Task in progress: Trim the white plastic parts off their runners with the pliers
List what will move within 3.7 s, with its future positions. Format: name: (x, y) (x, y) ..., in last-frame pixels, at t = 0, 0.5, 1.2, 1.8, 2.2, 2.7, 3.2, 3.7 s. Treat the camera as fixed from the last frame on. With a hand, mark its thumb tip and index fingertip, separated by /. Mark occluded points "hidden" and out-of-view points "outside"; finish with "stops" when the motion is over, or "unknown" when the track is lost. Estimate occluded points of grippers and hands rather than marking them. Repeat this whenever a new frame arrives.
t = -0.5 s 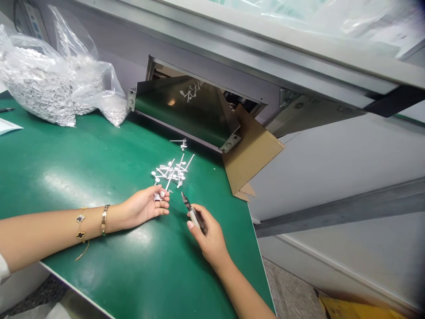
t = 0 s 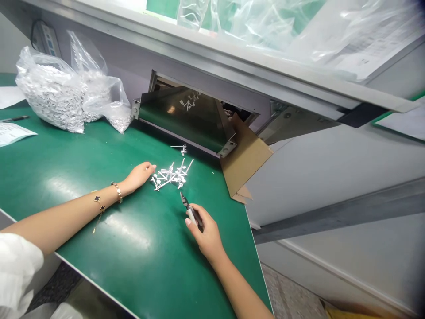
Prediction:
grey-handled cutting pliers: (190, 212) (188, 215) (187, 216) (185, 215) (173, 216) (185, 215) (184, 215) (181, 219)
white plastic runner: hidden (161, 169) (174, 181) (175, 177) (184, 190) (178, 182) (174, 185) (177, 190)
left hand: (156, 167)/(154, 173) (159, 173)/(152, 179) (167, 182)/(170, 186) (169, 184)/(169, 187) (173, 194)/(173, 197) (172, 191)/(172, 194) (173, 193)/(172, 195) (168, 195)/(168, 199)
right hand: (188, 218)/(187, 209) (186, 221)/(184, 211) (186, 223)/(186, 209) (184, 223)/(184, 210) (172, 221)/(175, 208) (184, 220)/(183, 208) (185, 221)/(182, 211) (182, 226)/(179, 220)

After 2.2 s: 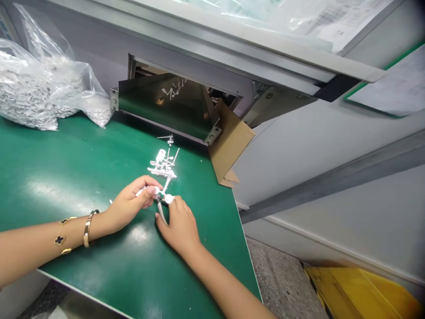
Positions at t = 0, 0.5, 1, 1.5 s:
grey-handled cutting pliers: (161, 208) (170, 206) (170, 207) (167, 210)
white plastic runner: (166, 181) (161, 174) (157, 177) (162, 182)
right hand: (160, 214)/(162, 200) (169, 212)/(168, 199) (170, 213)/(167, 202) (169, 218)/(166, 212)

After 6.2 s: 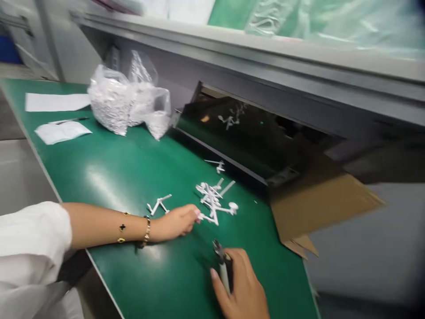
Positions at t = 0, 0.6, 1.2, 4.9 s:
grey-handled cutting pliers: (222, 264) (217, 263) (217, 263) (231, 261)
white plastic runner: (214, 209) (226, 229) (226, 231) hidden
left hand: (200, 209)/(196, 222) (209, 227)/(198, 238) (212, 230)/(199, 242) unknown
right hand: (219, 269)/(221, 258) (215, 269)/(217, 262) (216, 268)/(216, 262) (214, 266)/(225, 242)

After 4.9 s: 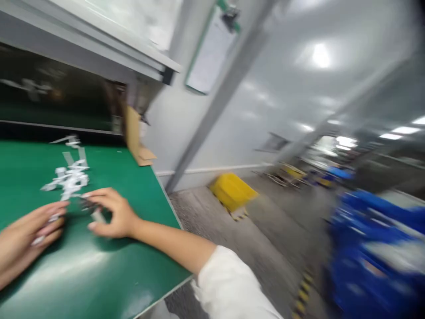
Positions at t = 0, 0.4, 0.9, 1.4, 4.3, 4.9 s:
grey-handled cutting pliers: (95, 211) (86, 210) (79, 213) (72, 215) (87, 139) (74, 218)
white plastic runner: hidden (45, 192) (34, 196) (24, 200) outside outside
right hand: (84, 230)/(81, 204) (75, 227)/(71, 203) unknown

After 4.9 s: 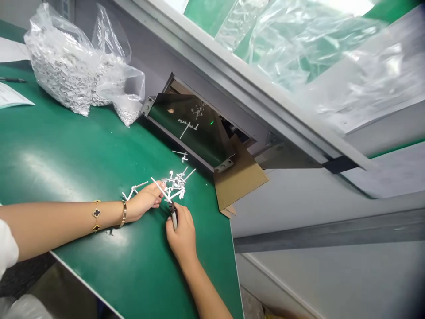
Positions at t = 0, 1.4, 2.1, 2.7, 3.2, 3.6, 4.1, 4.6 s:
grey-handled cutting pliers: (174, 215) (178, 218) (190, 213) (190, 211) (192, 196) (206, 197) (198, 207) (186, 205)
white plastic runner: (164, 192) (177, 213) (160, 221) stops
white plastic runner: hidden hidden hidden hidden (182, 186) (191, 187) (179, 199) (171, 182)
left hand: (168, 184)/(163, 192) (171, 193)/(166, 201) (166, 191)/(164, 197) (163, 182)/(161, 188) (169, 196)/(168, 201) (167, 197)/(169, 197) (173, 185)/(165, 205) (168, 180)/(161, 191)
right hand: (173, 218)/(171, 204) (175, 215)/(173, 209) (186, 213)/(184, 206) (185, 211)/(185, 207) (185, 193)/(187, 190) (198, 195)/(202, 195) (191, 203)/(192, 200) (182, 205)/(182, 198)

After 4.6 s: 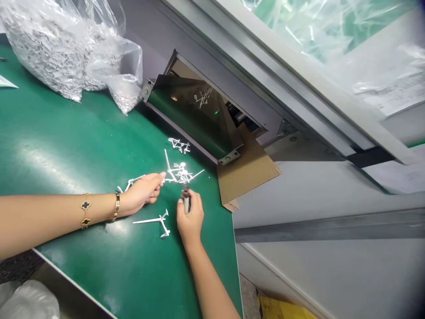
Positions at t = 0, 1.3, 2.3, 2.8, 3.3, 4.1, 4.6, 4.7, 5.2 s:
grey-handled cutting pliers: (187, 199) (173, 204) (174, 204) (191, 195) (201, 194) (178, 202) (175, 204) stops
white plastic runner: (171, 175) (175, 182) (176, 190) (180, 191) (179, 199) (171, 199) (168, 200) stops
left hand: (167, 172)/(160, 185) (168, 179)/(158, 191) (168, 181)/(158, 193) (162, 180)/(162, 187) (169, 177)/(166, 188) (168, 178)/(165, 189) (167, 180)/(165, 188) stops
right hand: (183, 200)/(182, 192) (173, 205)/(167, 196) (174, 208)/(168, 201) (187, 197)/(189, 190) (188, 203)/(194, 195) (176, 203)/(173, 192) stops

